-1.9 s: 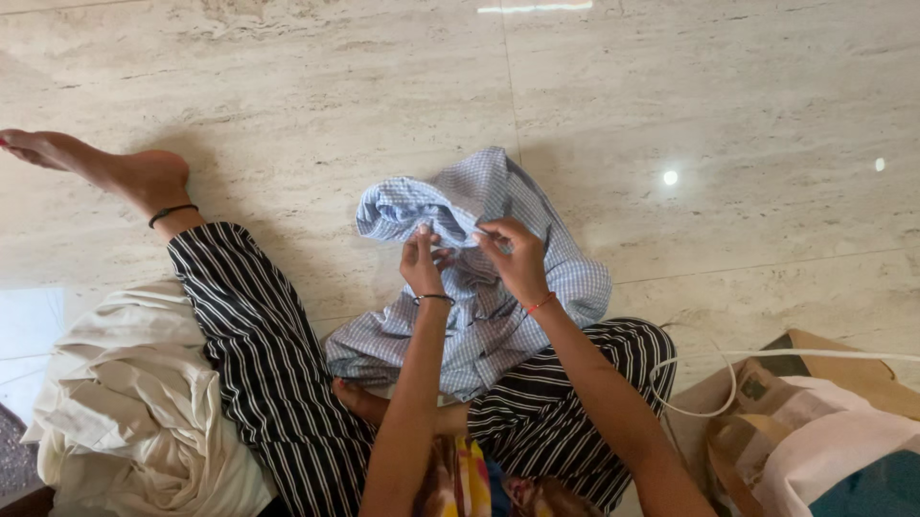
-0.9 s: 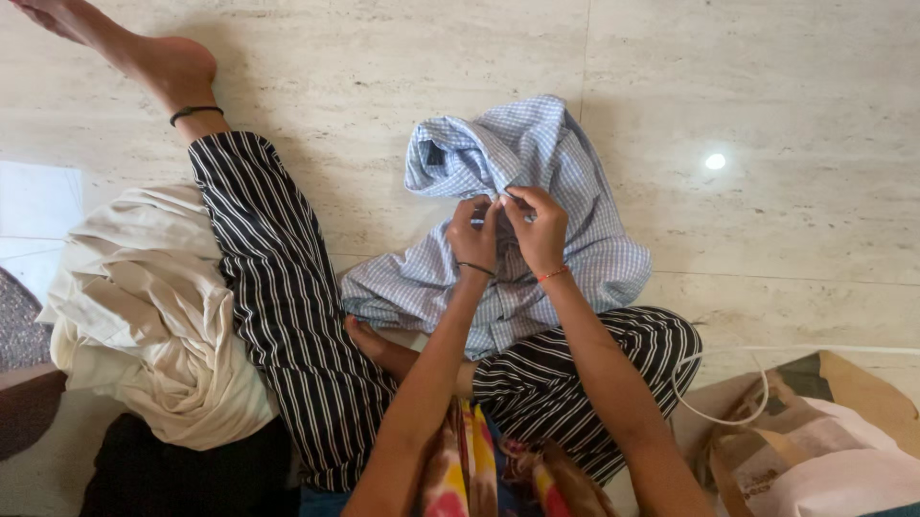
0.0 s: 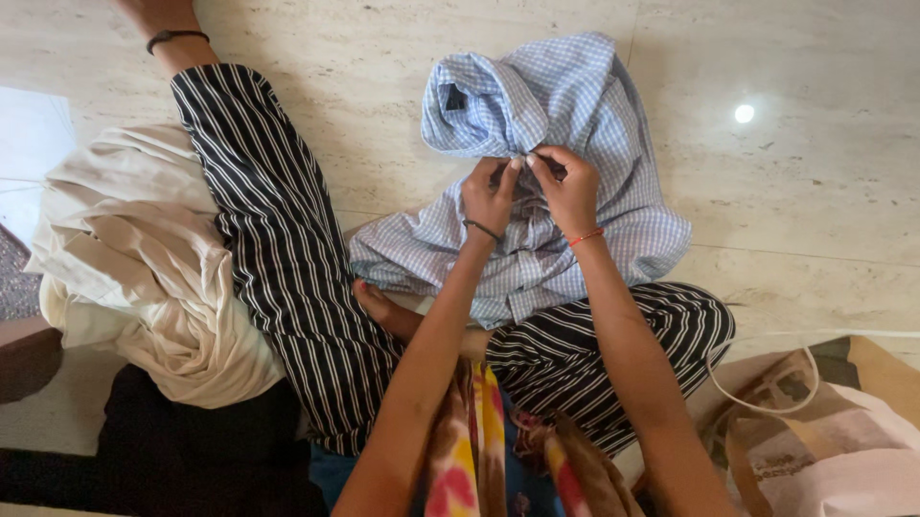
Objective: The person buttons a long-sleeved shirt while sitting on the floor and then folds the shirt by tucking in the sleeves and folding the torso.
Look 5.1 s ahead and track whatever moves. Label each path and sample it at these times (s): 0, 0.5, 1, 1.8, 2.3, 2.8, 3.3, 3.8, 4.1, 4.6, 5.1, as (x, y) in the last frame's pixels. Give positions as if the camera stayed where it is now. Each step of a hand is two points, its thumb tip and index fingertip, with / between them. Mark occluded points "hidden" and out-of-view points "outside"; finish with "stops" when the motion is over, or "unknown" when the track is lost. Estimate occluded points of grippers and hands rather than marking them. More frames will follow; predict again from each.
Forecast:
light blue checked shirt: (543, 175) (545, 175) (547, 174) (546, 185) (544, 194) (541, 200) (541, 202) (543, 205) (540, 211) (528, 212) (530, 215)
left hand: (516, 163)/(512, 166) (515, 159)/(515, 162) (515, 158)/(517, 164) (508, 163)/(511, 168) (510, 155)/(508, 176) (507, 165)/(497, 178) (511, 170)/(500, 184) (518, 173)/(507, 181) (516, 177)/(505, 183) (509, 186)/(500, 187) (518, 200)/(504, 199)
right hand: (531, 158)/(533, 154) (528, 162)/(531, 153) (528, 160)/(532, 152) (529, 170)/(529, 163) (529, 176)/(529, 166) (526, 170)/(528, 160) (528, 172)/(528, 165) (538, 166)/(536, 167) (535, 170)/(535, 168) (527, 186)/(531, 182) (528, 192)/(532, 186)

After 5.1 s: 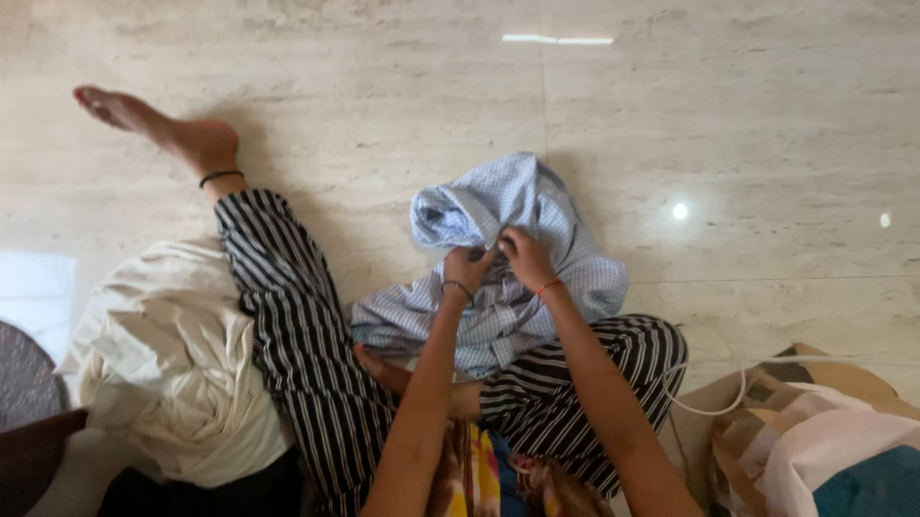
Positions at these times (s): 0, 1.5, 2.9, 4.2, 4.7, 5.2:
light blue checked shirt: (506, 263) (510, 237) (510, 233) (497, 230) (532, 106) (592, 74)
left hand: (494, 252)/(483, 254) (493, 235)/(488, 244) (500, 238)/(493, 239) (474, 260)/(476, 265) (471, 303)/(470, 284) (478, 317)/(479, 300)
right hand: (501, 242)/(504, 238) (503, 228)/(505, 228) (489, 214)/(495, 211) (491, 280)/(518, 247) (573, 135)/(558, 102) (453, 188)/(478, 153)

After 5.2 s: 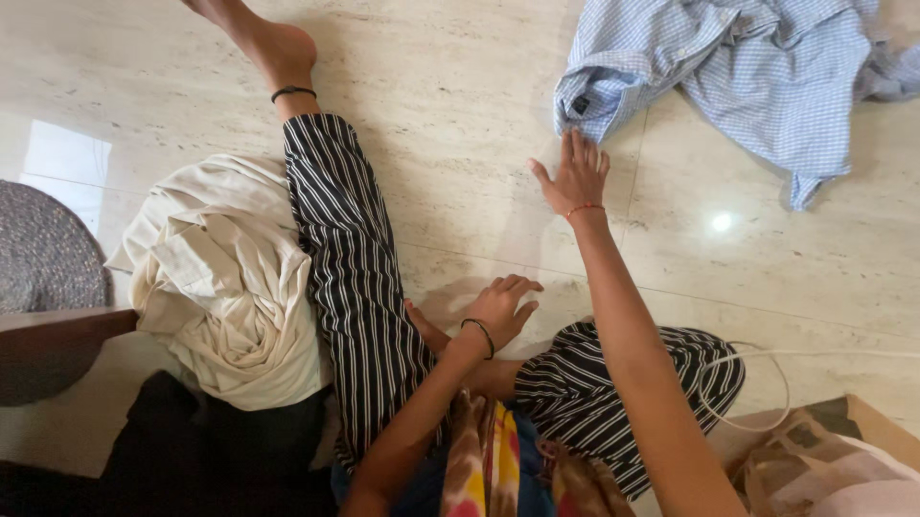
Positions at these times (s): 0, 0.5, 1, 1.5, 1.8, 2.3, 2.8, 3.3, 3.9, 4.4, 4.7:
light blue checked shirt: (726, 60) (671, 202) (692, 206) (680, 214) (689, 213) (677, 216) (677, 219) (678, 217) (674, 216) (691, 206) (684, 202)
left hand: (532, 304)/(537, 287) (522, 318)/(494, 290) (505, 296)/(513, 297) (521, 307)/(523, 302) (520, 310)/(495, 300) (490, 291)/(491, 287) (561, 341)/(559, 323) (545, 336)/(561, 318) (544, 329)/(558, 316) (551, 332)/(566, 312) (551, 332)/(564, 311)
right hand: (530, 161)/(565, 127) (540, 335)/(562, 329) (581, 324)/(606, 310) (597, 315)/(601, 296) (589, 322)/(596, 299) (589, 320)/(583, 312) (567, 314)/(564, 311) (563, 321)/(565, 303) (553, 328)/(565, 305) (560, 318)/(560, 311) (557, 320)/(554, 311)

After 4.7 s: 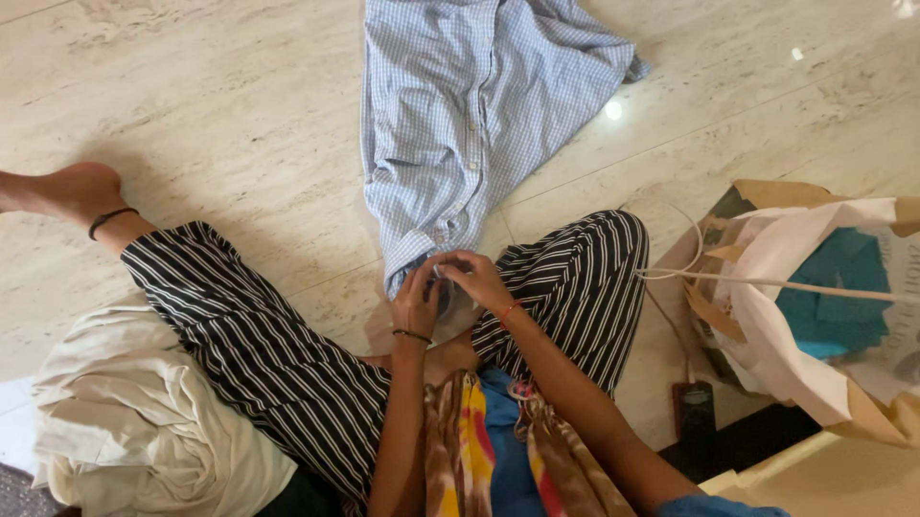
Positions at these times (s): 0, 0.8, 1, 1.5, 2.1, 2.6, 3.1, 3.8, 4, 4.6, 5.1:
light blue checked shirt: (467, 115) (470, 118) (472, 121) (469, 127) (465, 144) (467, 145) (468, 145) (464, 145) stops
left hand: (438, 282)/(434, 258) (428, 274)/(419, 262) (431, 276)/(424, 268) (432, 279)/(426, 274) (423, 277)/(429, 274) (429, 277)/(428, 275) (431, 276)/(428, 275) (427, 273)/(426, 277) (425, 274)/(427, 278) (425, 274)/(423, 272) (423, 278)/(419, 280)
right hand: (443, 270)/(440, 265) (438, 270)/(436, 265) (438, 271)/(435, 270) (440, 270)/(436, 269) (425, 282)/(429, 271) stops

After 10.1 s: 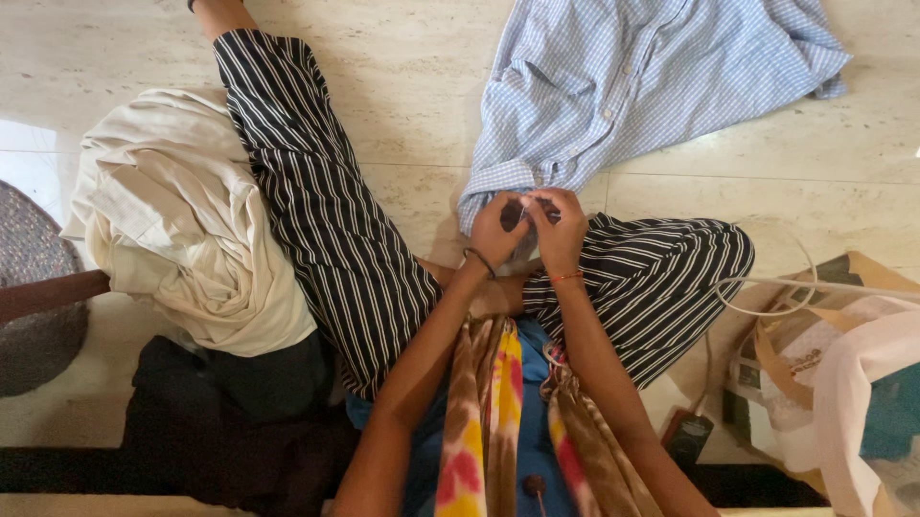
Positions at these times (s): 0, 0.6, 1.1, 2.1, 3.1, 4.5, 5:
light blue checked shirt: (627, 79) (629, 77) (630, 75) (645, 51) (657, 40) stops

